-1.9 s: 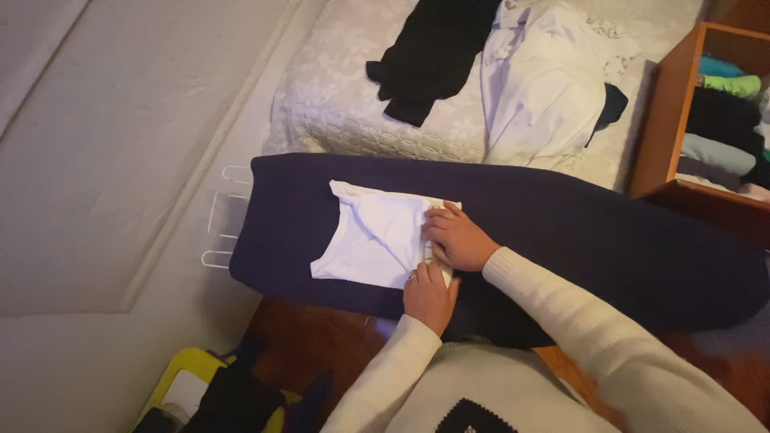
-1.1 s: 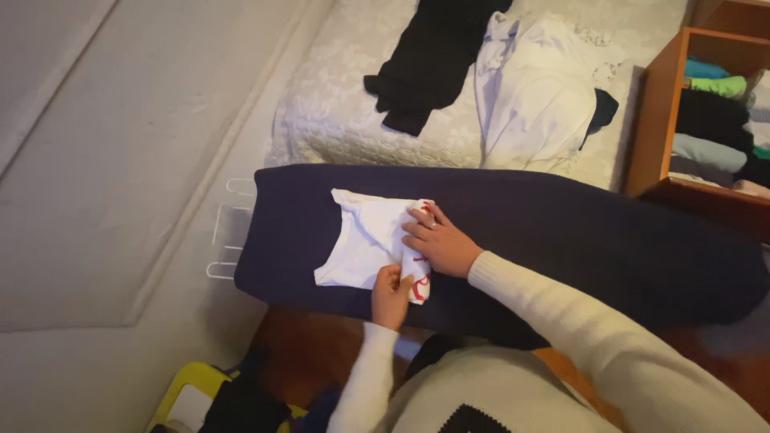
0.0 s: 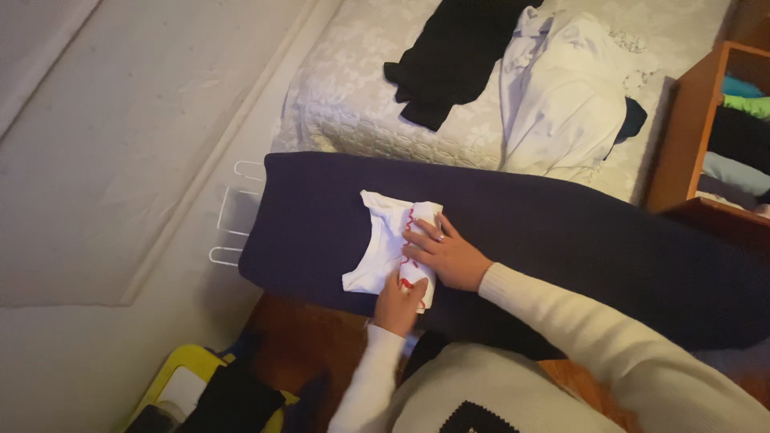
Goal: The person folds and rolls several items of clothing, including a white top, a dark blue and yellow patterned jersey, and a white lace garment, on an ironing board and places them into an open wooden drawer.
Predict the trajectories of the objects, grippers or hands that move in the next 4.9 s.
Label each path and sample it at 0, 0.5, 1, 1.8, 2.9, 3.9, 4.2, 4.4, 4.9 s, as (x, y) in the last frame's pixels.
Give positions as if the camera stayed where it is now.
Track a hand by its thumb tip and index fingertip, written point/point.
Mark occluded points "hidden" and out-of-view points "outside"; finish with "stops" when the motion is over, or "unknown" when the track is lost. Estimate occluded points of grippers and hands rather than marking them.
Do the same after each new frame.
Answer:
white tank top with red print: (398, 250) (396, 243) (388, 239) (387, 239) (679, 315) outside outside outside outside
left hand: (425, 279)/(405, 272) (425, 284)/(399, 260) (385, 276)/(361, 256) (398, 269)/(383, 257) (672, 285)/(649, 268) (763, 226)/(713, 205) outside/(747, 198) outside outside/(741, 196)
right hand: (427, 262)/(405, 252) (418, 259)/(399, 248) (408, 265)/(379, 246) (389, 259)/(395, 229) (720, 338)/(688, 315) outside outside outside outside

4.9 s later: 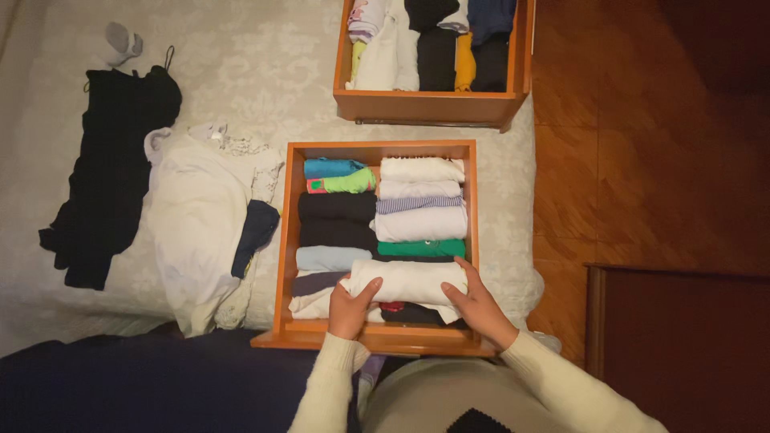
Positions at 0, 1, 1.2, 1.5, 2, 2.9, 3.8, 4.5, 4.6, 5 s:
white tank top with red print: (405, 283) (340, 166) (340, 168) (343, 168) stops
plain white one-shoulder top: (200, 229) (200, 229) (200, 229) (200, 229) (200, 229) (165, 267) (189, 422) outside outside outside
left hand: (378, 280)/(356, 275) (355, 179)/(321, 161) (358, 178)/(321, 158) (367, 192)/(319, 157) (262, 249)/(260, 238) (172, 321)/(123, 308) outside outside outside outside
right hand: (442, 284)/(456, 257) (366, 167)/(382, 156) (366, 169)/(382, 161) (390, 215)/(395, 188) (428, 316)/(426, 305) (414, 333)/(433, 334) (290, 382)/(287, 374) (180, 396)/(169, 390) (142, 397)/(125, 394) (234, 379)/(232, 367)

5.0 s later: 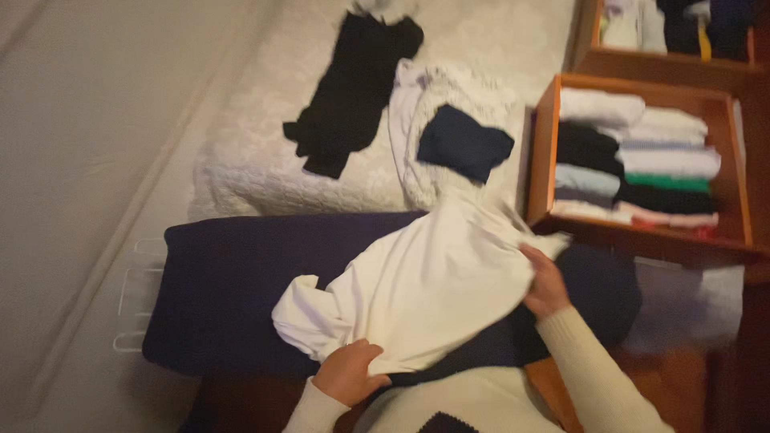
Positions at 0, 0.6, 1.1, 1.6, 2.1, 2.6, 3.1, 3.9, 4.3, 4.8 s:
plain white one-shoulder top: (421, 286) (416, 298) (407, 273) (398, 274) (395, 283) (395, 282) (393, 281) (413, 285) (411, 284) (419, 290)
left hand: (388, 383)/(380, 356) (327, 313)/(310, 296) (234, 275)/(236, 258) (259, 336)/(247, 327) (262, 338)/(258, 333) (259, 342)/(254, 340) (270, 343)/(251, 330) (373, 202)/(354, 205) (408, 196)/(397, 188) (470, 217)/(449, 211)
right hand: (519, 249)/(511, 242) (495, 243)/(520, 226) (588, 171)/(585, 175) (562, 311)/(560, 319) (530, 295)/(548, 310) (597, 256)/(596, 265) (608, 261)/(594, 253) (529, 287)/(524, 296) (499, 342)/(509, 338) (509, 380)/(516, 356)

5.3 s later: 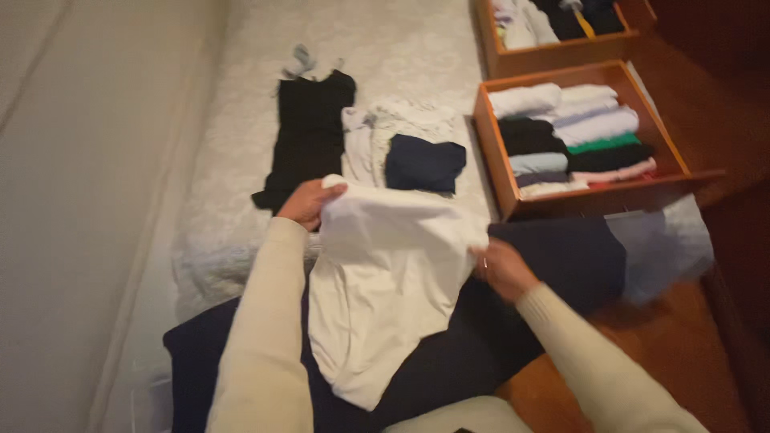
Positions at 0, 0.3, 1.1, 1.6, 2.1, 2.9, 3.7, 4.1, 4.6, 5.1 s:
plain white one-shoulder top: (387, 277) (355, 195) (423, 323) (415, 312) (411, 301) (414, 317) (417, 316) (416, 336) stops
left hand: (345, 188)/(343, 191) (217, 121)/(226, 125) (346, 409)/(351, 407) (330, 327)/(326, 324) (332, 339)/(321, 343) (365, 353)/(330, 339) (356, 338)/(319, 326) (358, 343)/(318, 328) (415, 349)/(419, 331) (475, 367)/(450, 333)
right hand: (476, 245)/(476, 248) (457, 103)/(453, 94) (538, 378)/(532, 349) (495, 284)/(498, 268) (485, 299)/(502, 287) (485, 319)/(481, 299) (439, 251)/(448, 231) (486, 325)/(483, 322) (470, 328)/(472, 319) (474, 338)/(504, 296)

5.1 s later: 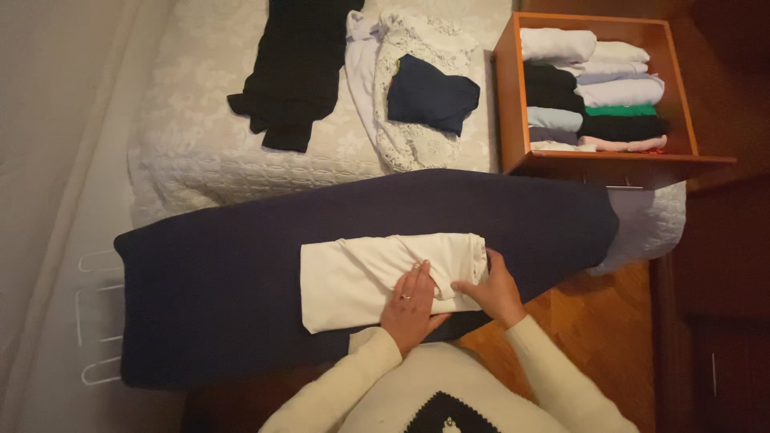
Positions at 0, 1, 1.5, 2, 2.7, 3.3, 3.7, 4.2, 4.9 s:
plain white one-shoulder top: (392, 277) (356, 187) (381, 241) (385, 233) (383, 228) (379, 233) (379, 230) (378, 227) (376, 236)
left hand: (450, 313)/(432, 278) (340, 162)/(343, 135) (373, 283)/(376, 267) (380, 290)/(371, 281) (391, 295)/(382, 266) (398, 289)/(380, 265) (396, 292)/(383, 264) (388, 284)/(377, 253) (400, 287)/(379, 262)
right hand: (453, 286)/(490, 250) (379, 161)/(377, 141) (418, 278)/(406, 261) (413, 289)/(421, 276) (412, 292)/(409, 268) (403, 277)/(415, 268) (404, 274)/(399, 256) (399, 283)/(393, 255) (397, 290)/(381, 256)

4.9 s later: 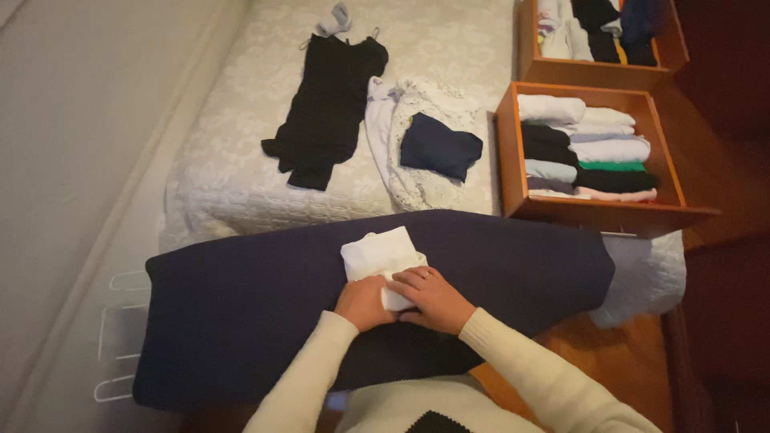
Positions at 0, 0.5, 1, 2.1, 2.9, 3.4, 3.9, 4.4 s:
plain white one-shoulder top: (384, 265) (384, 264) (382, 259) (408, 302) (612, 330) (620, 281) (654, 183) (647, 174)
left hand: (404, 315)/(385, 291) (394, 312)/(381, 273) (382, 292)/(372, 258) (407, 287)/(400, 275) (620, 319)/(614, 301) (614, 282)/(596, 260) (603, 181)/(589, 173) (640, 195)/(626, 162)
right hand: (401, 317)/(387, 283) (394, 300)/(387, 270) (397, 290)/(380, 261) (417, 304)/(414, 288) (646, 336)/(594, 312) (653, 278)/(607, 272) (674, 191)/(649, 181) (659, 184)/(632, 164)

